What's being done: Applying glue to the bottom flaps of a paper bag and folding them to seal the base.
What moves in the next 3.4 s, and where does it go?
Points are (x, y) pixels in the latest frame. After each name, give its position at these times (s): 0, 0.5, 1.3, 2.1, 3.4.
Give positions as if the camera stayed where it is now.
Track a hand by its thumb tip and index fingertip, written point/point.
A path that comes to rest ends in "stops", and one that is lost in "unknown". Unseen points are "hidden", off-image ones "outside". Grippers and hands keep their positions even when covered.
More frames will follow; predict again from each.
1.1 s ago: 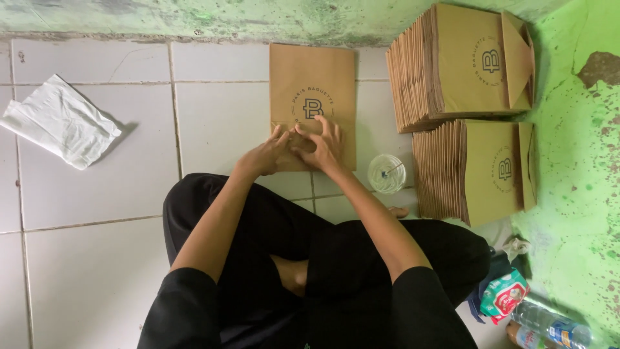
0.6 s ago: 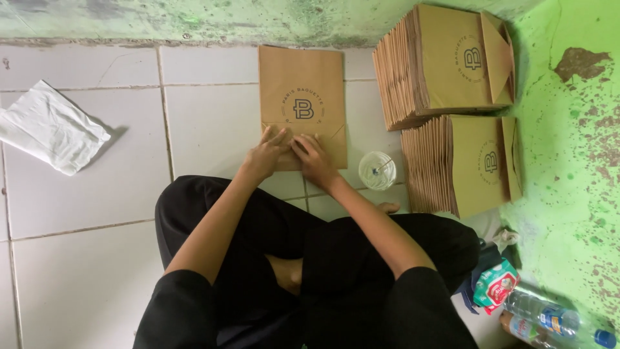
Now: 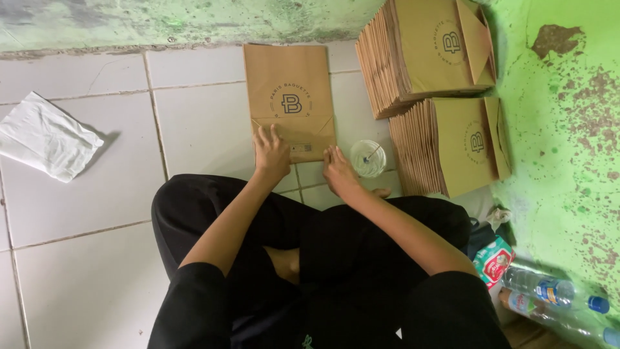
brown paper bag with logo: (291, 104) (298, 107) (296, 109) (298, 109) (527, 108)
left hand: (287, 162)/(277, 138) (297, 163)/(304, 152) (303, 164)/(301, 150) (304, 165)/(292, 139) (475, 135)/(461, 123)
right hand: (330, 169)/(327, 151) (313, 180)/(306, 162) (319, 156)/(309, 135) (310, 154)/(306, 132) outside

